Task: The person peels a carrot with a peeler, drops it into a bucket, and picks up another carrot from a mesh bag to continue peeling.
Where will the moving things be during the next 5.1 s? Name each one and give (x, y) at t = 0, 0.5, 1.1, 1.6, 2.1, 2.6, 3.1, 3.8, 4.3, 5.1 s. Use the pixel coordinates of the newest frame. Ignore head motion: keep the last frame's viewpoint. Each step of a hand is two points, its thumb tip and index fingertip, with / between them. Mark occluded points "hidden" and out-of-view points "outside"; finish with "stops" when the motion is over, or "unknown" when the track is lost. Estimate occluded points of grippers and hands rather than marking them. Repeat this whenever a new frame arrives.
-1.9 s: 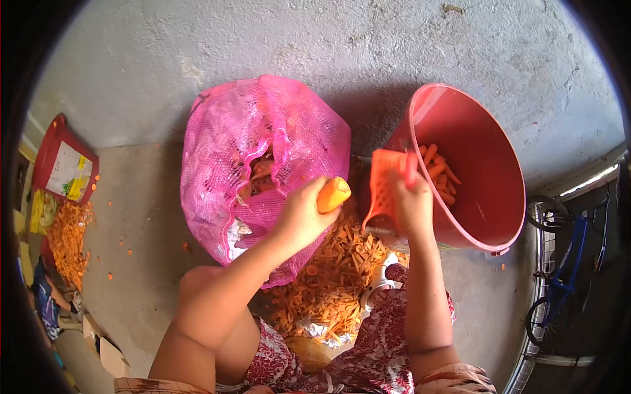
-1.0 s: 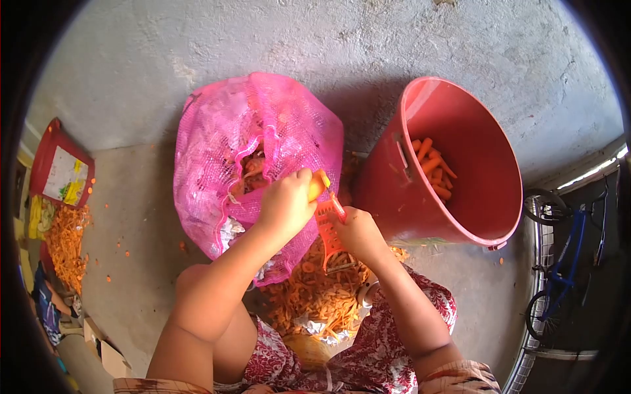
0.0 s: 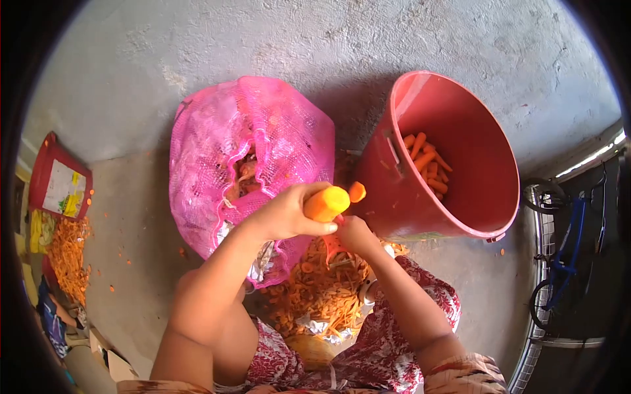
orange carrot: (326, 204) (341, 214) (321, 219) (303, 186) (304, 186) (308, 191) (311, 197) (314, 202) (328, 211) (524, 191)
orange plastic peeler-grater: (332, 244) (334, 252) (333, 204) (326, 229) (327, 231) (327, 233) (324, 237) (323, 240) (313, 265) (327, 294)
red-handled knife: (340, 219) (341, 205) (342, 186) (328, 203) (331, 203) (333, 209) (331, 210) (330, 213) (319, 241) (305, 279)
left hand: (337, 231)/(342, 205) (351, 236)/(353, 204) (320, 233)/(319, 203) (304, 201)/(302, 180) (305, 200)/(301, 178) (310, 206)/(303, 184) (313, 212)/(301, 193) (318, 217)/(307, 195) (344, 233)/(334, 207) (389, 196)/(391, 200)
right hand: (332, 225)/(336, 229) (325, 205)/(316, 199) (333, 198)/(332, 202) (325, 217)/(336, 221) (327, 218)/(333, 221) (327, 223)/(329, 222) (325, 223)/(330, 224) (323, 226)/(327, 228) (309, 256)/(310, 254) (324, 289)/(326, 285)

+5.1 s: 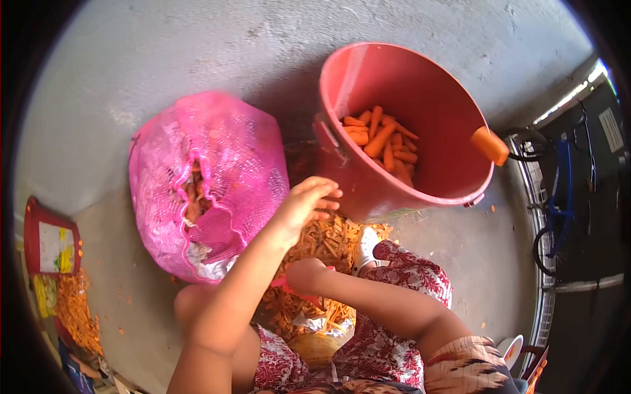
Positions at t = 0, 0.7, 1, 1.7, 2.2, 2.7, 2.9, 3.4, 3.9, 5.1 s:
orange carrot: hidden hidden hidden hidden (188, 206) (263, 236) (269, 231) (272, 238) (277, 249) (272, 259)
orange plastic peeler-grater: (304, 294) (310, 292) (310, 285) (306, 279) (301, 261) (276, 185) (272, 188) (341, 146) (281, 181) (283, 185)
red-handled knife: (278, 283) (285, 284) (286, 276) (283, 272) (285, 244) (322, 141) (310, 144) (395, 120) (319, 152) (328, 142)
left hand: (330, 185)/(337, 188) (204, 199)/(200, 202) (188, 186)/(183, 179) (181, 165)/(179, 172) (173, 212)/(198, 200) (246, 208)/(279, 207) (251, 201)/(282, 202) (255, 222)/(290, 228) (256, 224)/(287, 228) (262, 235)/(292, 232)
right hand: (299, 290)/(301, 285) (302, 288)/(303, 284) (307, 281)/(310, 278) (302, 275)/(308, 272) (298, 256)/(301, 255) (277, 167)/(277, 159) (271, 171)/(274, 164) (351, 125)/(349, 124) (286, 167)/(288, 166) (284, 165)/(285, 160)

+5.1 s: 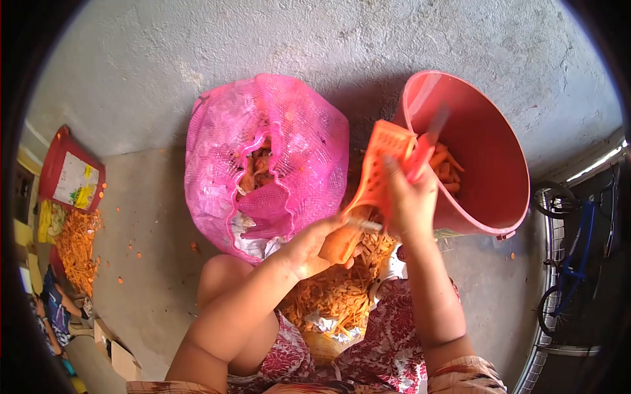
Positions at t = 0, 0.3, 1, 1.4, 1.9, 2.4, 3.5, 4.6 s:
orange plastic peeler-grater: (378, 173) (349, 197) (362, 195) (369, 179) (355, 194) (393, 165) (360, 200) (354, 203)
red-handled knife: (425, 148) (390, 172) (410, 167) (410, 154) (399, 167) (434, 146) (407, 177) (398, 180)
left hand: (343, 214)/(366, 220) (335, 204)/(360, 208) (335, 201)/(361, 212) (340, 205)/(365, 224) (336, 201)/(359, 210) (349, 219)/(365, 240) (342, 206)/(365, 215) (343, 197)/(363, 199)
right hand: (385, 156)/(383, 153) (352, 182)/(353, 176) (368, 179)/(368, 169) (378, 164)/(376, 161) (362, 178)/(360, 169) (403, 150)/(401, 154) (364, 187)/(367, 176) (360, 188)/(359, 179)

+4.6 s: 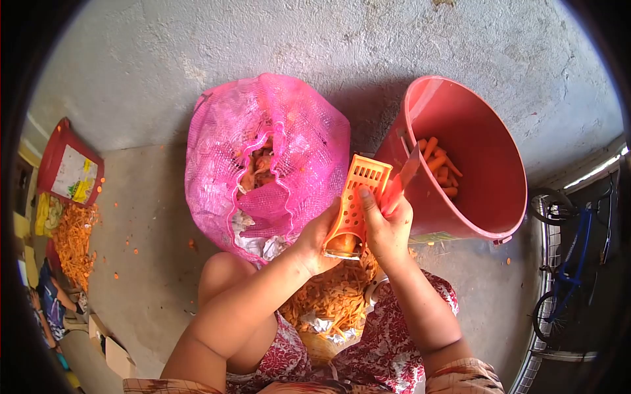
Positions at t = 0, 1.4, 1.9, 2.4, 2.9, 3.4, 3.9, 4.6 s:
orange plastic peeler-grater: (356, 204) (401, 180) (362, 202) (354, 208) (378, 182) (359, 201) (353, 204) (385, 179)
red-handled knife: (399, 183) (445, 166) (402, 180) (388, 183) (420, 164) (402, 179) (390, 181) (423, 163)
left hand: (344, 199)/(364, 200) (350, 209)/(369, 220) (341, 199)/(366, 207) (344, 202)/(364, 209) (340, 199)/(360, 206) (339, 199)/(361, 200) (337, 198)/(361, 199) (348, 202)/(368, 210)
right hand: (362, 190)/(362, 181) (415, 163)/(414, 159) (370, 188)/(371, 179) (359, 193)/(362, 189) (388, 168)/(386, 162) (366, 187)/(365, 176) (357, 190)/(359, 185) (395, 164)/(394, 163)

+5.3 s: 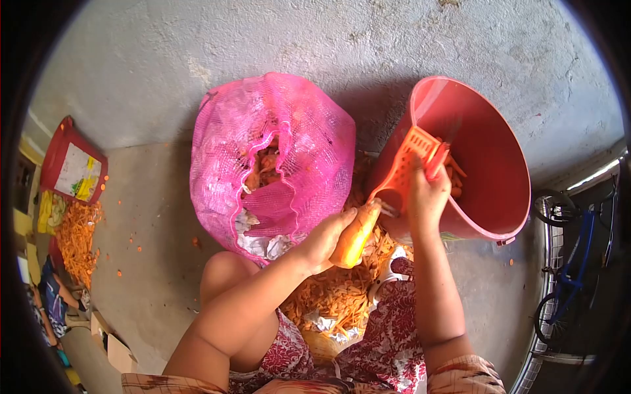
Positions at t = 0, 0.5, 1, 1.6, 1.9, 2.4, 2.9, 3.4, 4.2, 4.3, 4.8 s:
orange carrot: (356, 234) (348, 240) (343, 241) (336, 234) (335, 234) (337, 236) (335, 237) (337, 234) (336, 243) (348, 250) (336, 239)
orange plastic peeler-grater: (403, 167) (380, 181) (370, 185) (372, 177) (347, 194) (345, 198) (349, 198) (351, 190) (345, 197) (361, 182) (347, 194)
red-handled knife: (441, 154) (420, 162) (407, 170) (413, 159) (381, 172) (382, 178) (392, 186) (391, 177) (385, 186) (402, 176) (388, 180)
left hand: (354, 207)/(375, 220) (348, 204)/(370, 223) (343, 206)/(364, 220) (328, 206)/(344, 208) (329, 201)/(351, 199) (336, 203)/(355, 202) (330, 203)/(352, 198) (327, 202)/(347, 201) (333, 212)/(349, 210) (344, 221)/(359, 221) (324, 207)/(345, 208)
right hand: (418, 153)/(414, 152) (390, 167)/(388, 166) (383, 172)/(384, 174) (384, 163)/(383, 160) (354, 178)/(353, 177) (353, 183)/(356, 181) (357, 184)/(358, 181) (364, 175)/(365, 174) (356, 184)/(360, 193) (372, 172)/(372, 174) (354, 179)/(356, 183)

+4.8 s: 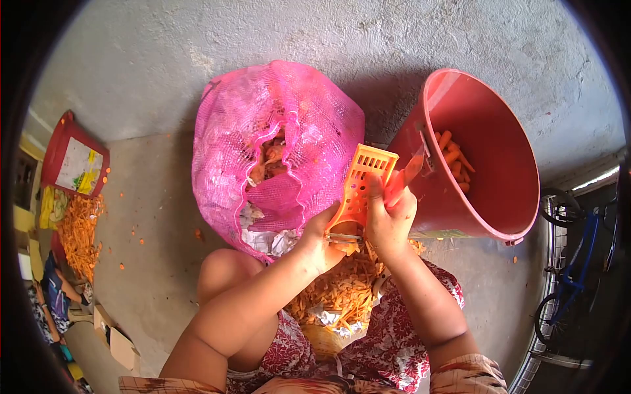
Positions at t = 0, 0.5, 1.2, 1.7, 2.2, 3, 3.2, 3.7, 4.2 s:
orange plastic peeler-grater: (360, 191) (353, 197) (358, 193) (365, 185) (366, 184) (402, 167) (361, 193) (406, 165) (359, 196)
red-handled knife: (403, 177) (393, 181) (398, 178) (397, 171) (408, 168) (449, 153) (403, 177) (452, 150) (398, 177)
left hand: (334, 203)/(356, 204) (340, 199)/(360, 199) (343, 199)/(364, 199) (340, 204)/(364, 206) (337, 190)/(364, 192) (347, 204)/(368, 212) (346, 195)/(368, 196) (349, 204)/(370, 216) (345, 195)/(369, 205)
right hand: (368, 175)/(369, 179) (360, 181)/(364, 188) (367, 178)/(373, 187) (379, 173)/(379, 177) (380, 169)/(378, 166) (416, 156)/(410, 158) (371, 179)/(374, 181) (424, 150)/(416, 155) (370, 181)/(374, 193)

